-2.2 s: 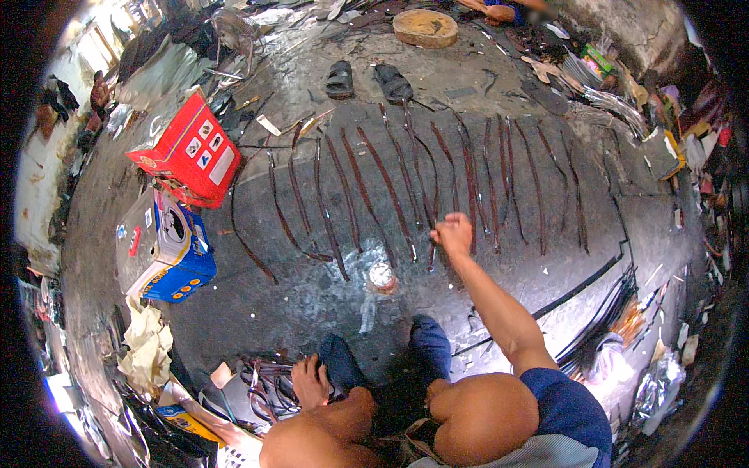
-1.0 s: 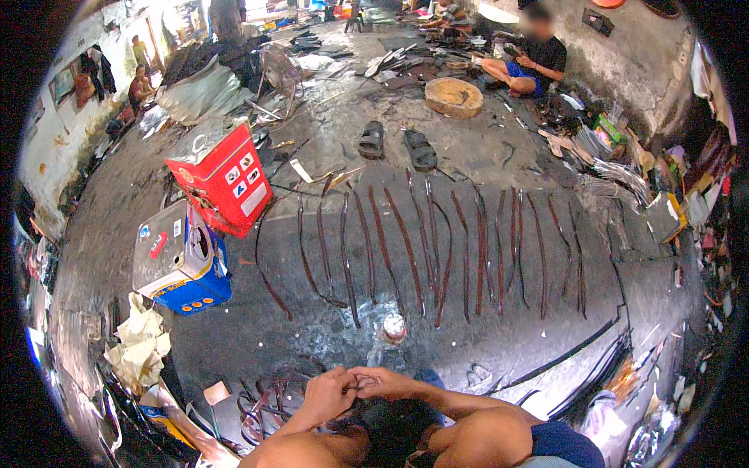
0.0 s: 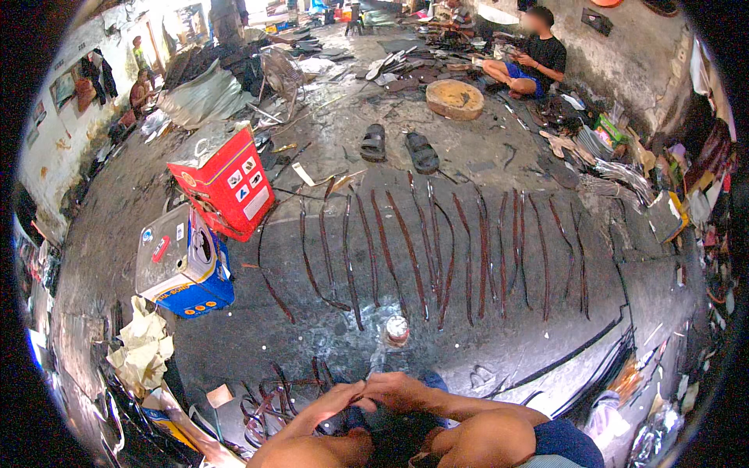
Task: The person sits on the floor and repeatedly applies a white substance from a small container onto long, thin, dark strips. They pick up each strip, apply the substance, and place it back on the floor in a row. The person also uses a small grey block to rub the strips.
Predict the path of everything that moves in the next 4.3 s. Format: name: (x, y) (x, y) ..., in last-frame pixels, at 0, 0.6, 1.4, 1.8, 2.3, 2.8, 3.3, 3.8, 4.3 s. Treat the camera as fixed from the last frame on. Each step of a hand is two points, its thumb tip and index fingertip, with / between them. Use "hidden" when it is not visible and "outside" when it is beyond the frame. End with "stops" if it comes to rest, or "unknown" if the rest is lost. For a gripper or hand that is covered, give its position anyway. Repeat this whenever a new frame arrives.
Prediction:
small glue bottle with white end: (397, 330) (397, 327) (435, 317) (410, 322) (401, 325) stops
thin dark brown strip: (363, 386) (352, 338) (378, 350) (353, 372) (354, 353) (420, 330) (614, 259) (627, 264) (592, 272)
left hand: (364, 389)/(370, 392) (350, 343)/(353, 341) (377, 352)/(381, 342) (385, 341)/(383, 338) (405, 339)/(397, 317) (404, 337)/(395, 320) (398, 337)/(394, 317) (365, 373)/(372, 352) (373, 378)/(371, 373)
right hand: (368, 396)/(364, 395) (389, 341)/(400, 319) (424, 322)/(447, 304) (400, 333)/(420, 309) (409, 339)/(412, 319) (438, 323)/(446, 310) (618, 189)/(620, 189) (670, 225)/(676, 227) (460, 353)/(459, 349)

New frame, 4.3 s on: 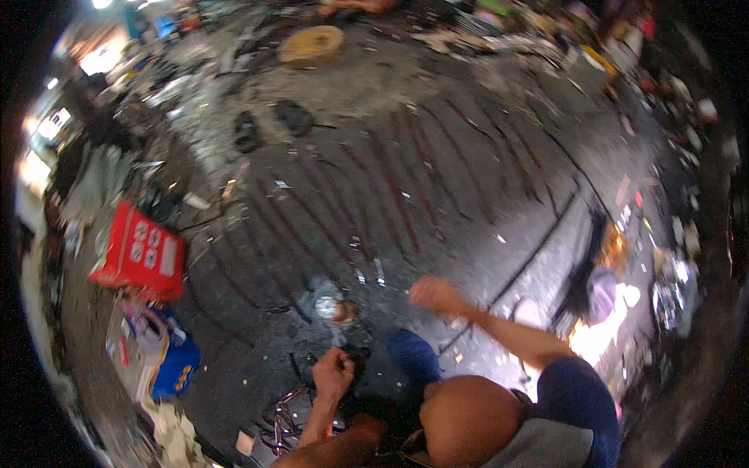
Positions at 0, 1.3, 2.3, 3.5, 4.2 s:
thin dark brown strip: (343, 363) (360, 360) (333, 352) (295, 405) (385, 261)
left hand: (345, 362)/(340, 359) (359, 370)/(361, 368) (327, 335)/(323, 318) (353, 314)/(333, 295) (352, 310)/(337, 294)
right hand: (416, 298)/(414, 293) (360, 361)/(371, 357) (322, 316)/(330, 283) (356, 309)/(351, 289) (491, 182)/(478, 168)

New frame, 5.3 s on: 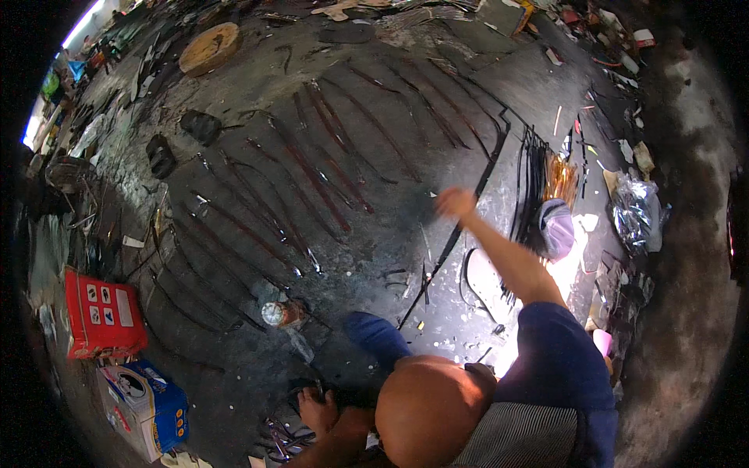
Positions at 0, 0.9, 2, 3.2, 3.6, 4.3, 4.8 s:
small glue bottle with white end: (282, 314) (282, 314) (282, 314) (275, 297) (293, 280) (290, 310) (289, 309)
thin dark brown strip: (318, 388) (262, 418) (284, 374) (252, 368) (276, 375) (284, 330) (291, 302)
left hand: (334, 386)/(320, 388) (275, 424)/(275, 422) (304, 364)/(306, 366) (286, 344)/(282, 324) (291, 320)/(290, 319) (306, 314)/(282, 298) (305, 307)/(286, 296)
right hand: (461, 200)/(460, 197) (318, 366)/(315, 362) (336, 330)/(323, 320) (277, 309)/(280, 269) (292, 297)/(298, 257) (307, 313)/(296, 289) (317, 284)/(313, 278)

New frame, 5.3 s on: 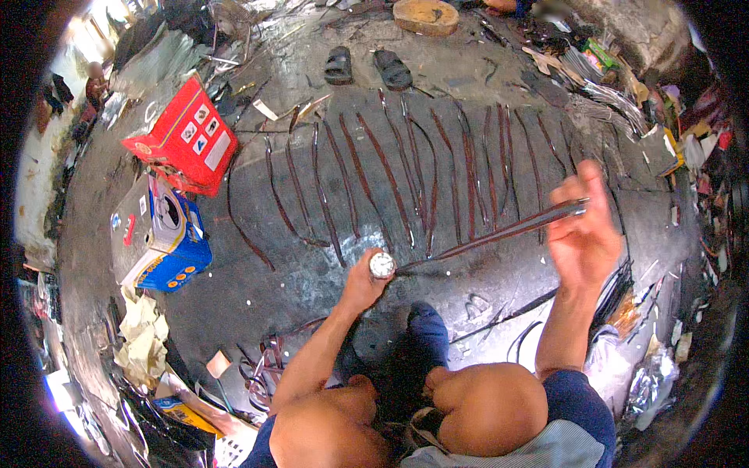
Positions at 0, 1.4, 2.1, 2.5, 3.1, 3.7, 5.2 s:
small glue bottle with white end: (382, 266) (385, 266) (385, 266) (385, 266) (385, 266) (396, 242) (413, 243)
thin dark brown strip: (491, 236) (385, 152) (390, 144) (390, 144) (390, 144) hidden hidden
thin dark brown strip: hidden (309, 339) (356, 322) (324, 337) (369, 317) (350, 301) (347, 310)
left hand: (396, 273)/(385, 254) (318, 336)/(313, 333) (357, 328)/(353, 321) (280, 355)/(279, 357) (358, 321)/(358, 323) (354, 284)/(357, 269) (378, 271)/(373, 278)
right hand: (588, 209)/(584, 165) (414, 227)/(419, 225) (365, 328)/(358, 315) (378, 325)/(379, 327) (391, 305)/(402, 302) (387, 254)/(406, 229) (405, 253)/(430, 226)

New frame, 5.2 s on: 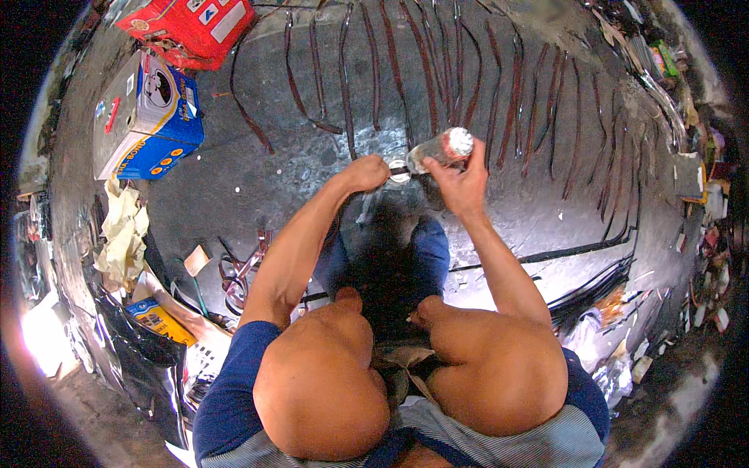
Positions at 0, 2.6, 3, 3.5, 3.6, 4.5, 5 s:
small glue bottle with white end: (441, 150) (404, 166) (404, 166) (371, 146) (366, 143) (425, 130) (413, 160)
thin dark brown strip: (342, 211) (440, 71) (426, 57) (427, 53) (427, 53) hidden hidden
thin dark brown strip: hidden (233, 254) (239, 270) (278, 195) (298, 190) (340, 187) (355, 196)
left hand: (385, 173)/(377, 179) (249, 281)/(241, 271) (225, 266)/(222, 264) (278, 198)/(276, 198) (297, 183)/(292, 184) (345, 177)/(349, 157) (347, 206)/(375, 174)
right hand: (427, 159)/(460, 136) (452, 47)/(450, 45) (421, 166)/(428, 153) (381, 174)/(399, 145) (377, 173)/(392, 146) (409, 145)/(428, 118) (396, 170)/(430, 140)

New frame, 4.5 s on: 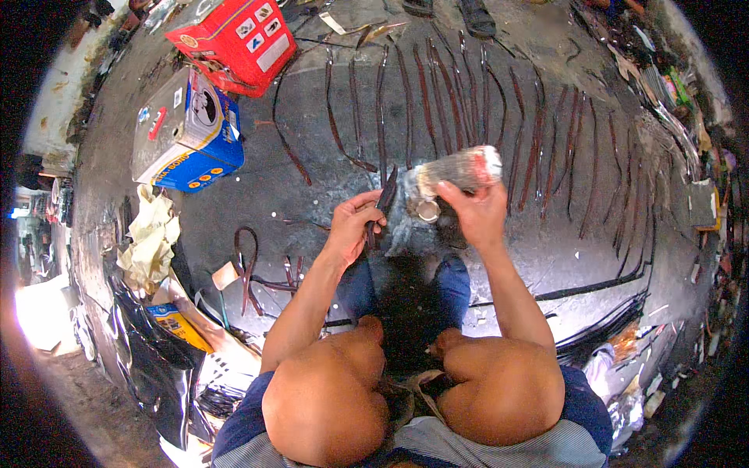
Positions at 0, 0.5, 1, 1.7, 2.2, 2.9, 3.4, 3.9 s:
small glue bottle with white end: (456, 173) (446, 198) (501, 195) (469, 184) (435, 202) (435, 207) (421, 215) (393, 205)
thin dark brown strip: (374, 220) (389, 229) (351, 226) (344, 232) (348, 219) (471, 199) (490, 102) (442, 87)
thin dark brown strip: (247, 257) (247, 257) (247, 257) (247, 257) (247, 257) (247, 257) (247, 257) (248, 239)
left hand: (380, 211)/(384, 193) (382, 237)/(408, 211) (354, 217)/(357, 215) (407, 203)/(406, 206) (427, 216)/(427, 189) (439, 216)/(434, 193) (443, 222)/(437, 186) (268, 238)/(244, 230)
right hand: (441, 186)/(459, 162) (428, 208)/(459, 181) (491, 197)/(513, 186) (448, 194)/(479, 177) (427, 221)/(441, 192) (516, 193)/(523, 175) outside outside

